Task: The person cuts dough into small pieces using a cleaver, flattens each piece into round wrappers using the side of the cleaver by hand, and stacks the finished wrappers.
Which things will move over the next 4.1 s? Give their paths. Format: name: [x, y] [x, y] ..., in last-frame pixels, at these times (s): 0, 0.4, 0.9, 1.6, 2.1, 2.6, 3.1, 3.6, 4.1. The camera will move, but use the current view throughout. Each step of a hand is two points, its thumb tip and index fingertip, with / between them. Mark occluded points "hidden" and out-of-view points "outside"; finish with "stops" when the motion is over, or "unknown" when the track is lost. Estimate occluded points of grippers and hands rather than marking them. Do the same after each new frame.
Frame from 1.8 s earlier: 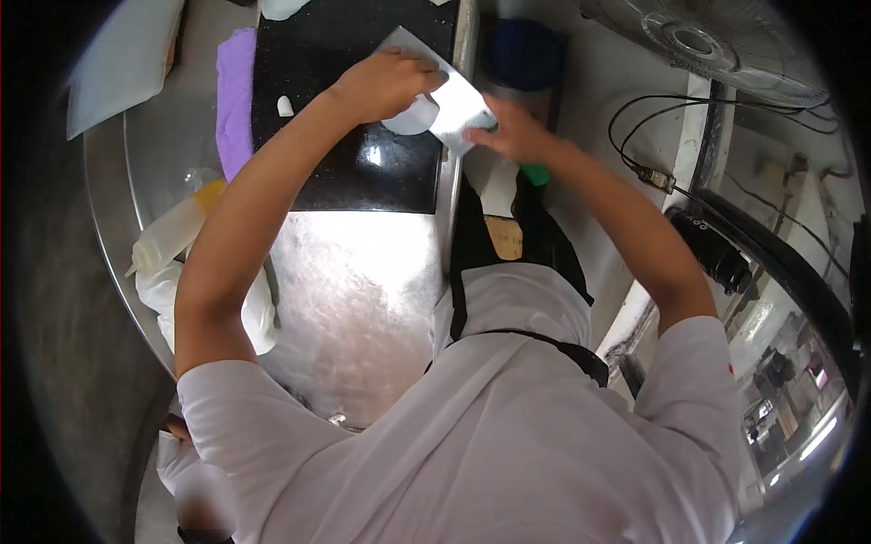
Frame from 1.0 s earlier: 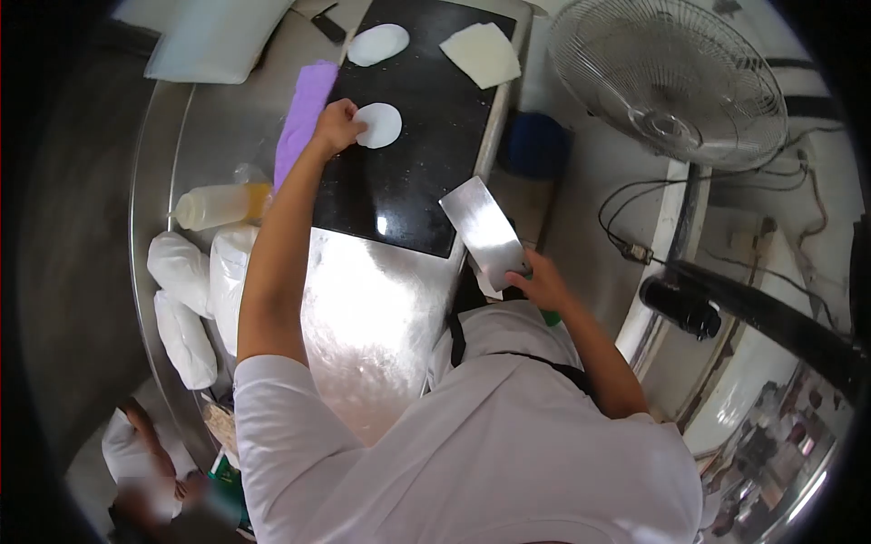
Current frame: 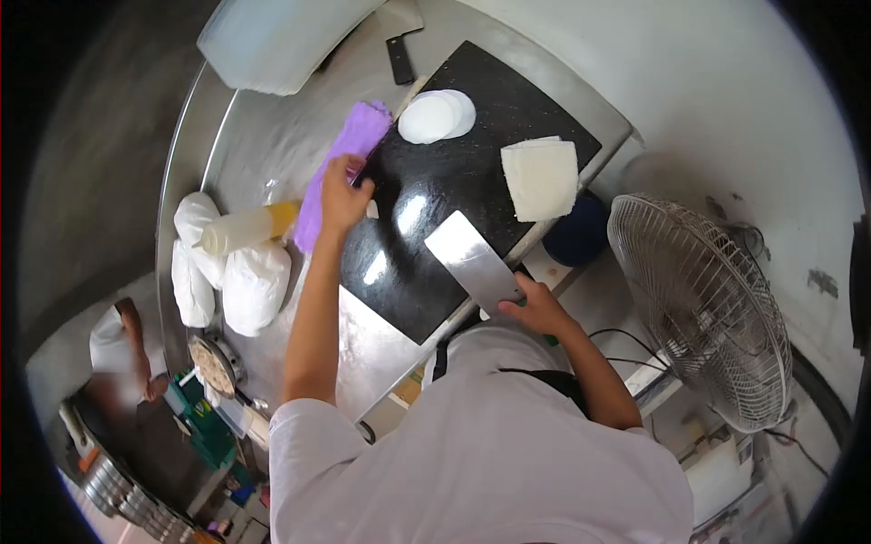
steel cleaver with green handle: [476, 264] [471, 252] [510, 301] [531, 326] [544, 189] [554, 194] [554, 303] [456, 307] [456, 267]
white dough piece: [372, 209] [373, 211] [443, 291] stops
left hand: [371, 179]/[358, 162] [373, 216]/[374, 202] [439, 289]/[443, 288] [483, 263]/[474, 237] [491, 282]/[487, 237] [491, 288]/[488, 247] [447, 209]/[439, 187] [475, 279]/[457, 238] [484, 249]/[474, 198]
right hand: [501, 306]/[507, 288] [499, 293]/[503, 270] [504, 342]/[515, 334] [519, 362]/[530, 355] [547, 221]/[551, 219] [553, 224]/[564, 225] [543, 334]/[545, 342] [469, 332]/[487, 316] [475, 305]/[498, 273]

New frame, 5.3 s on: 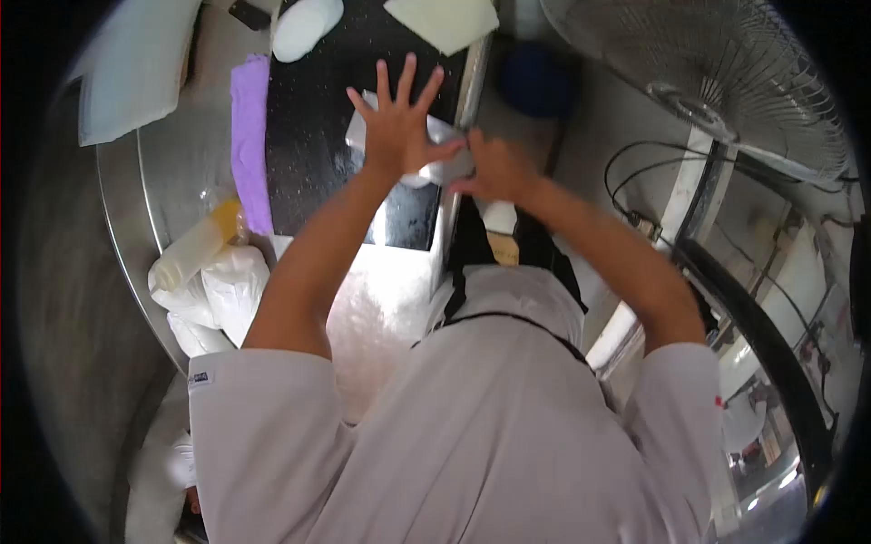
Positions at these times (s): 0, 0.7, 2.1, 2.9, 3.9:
steel cleaver with green handle: [419, 141] [421, 135] [432, 134] [436, 129] [429, 121]
left hand: [462, 145]/[443, 73] [460, 116]/[422, 51] [472, 126]/[442, 57] [472, 116]/[429, 47] [463, 112]/[461, 52]
right hand: [455, 194]/[473, 149] [467, 163]/[465, 110] [481, 173]/[479, 122] [481, 159]/[471, 109] [463, 167]/[472, 120]

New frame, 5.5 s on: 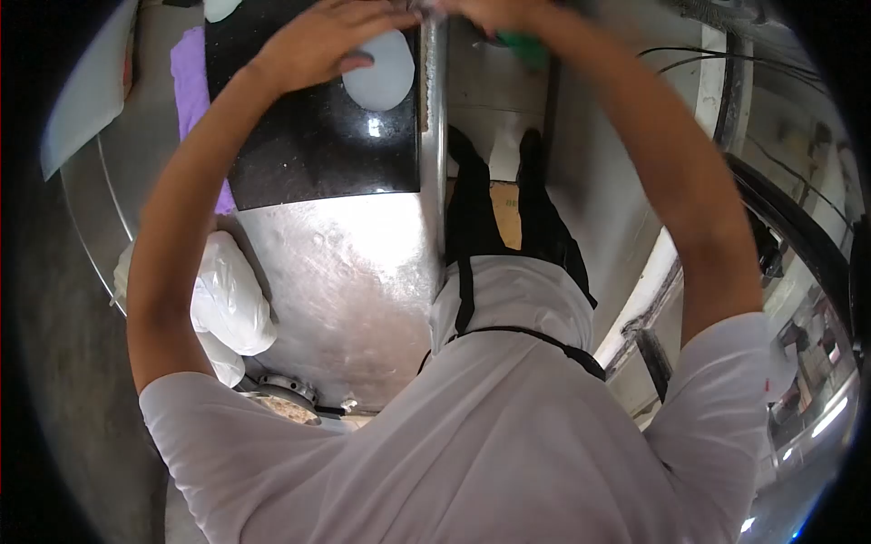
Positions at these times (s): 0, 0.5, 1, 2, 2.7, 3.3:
steel cleaver with green handle: [425, 8] [520, 93] [398, 146] [392, 69] [379, 40] [376, 42]
white dough piece: [378, 72] [370, 80] [354, 101] [222, 2] [223, 1] [230, 1]
left hand: [364, 66]/[412, 24] [370, 47]/[377, 39] [332, 84]/[337, 65] [201, 26]/[184, 22] outside outside
right hand: [448, 47]/[452, 5] [551, 153]/[562, 122] [452, 171]/[449, 135] [461, 64]/[457, 43] [448, 28]/[446, 10] [445, 25]/[436, 9]

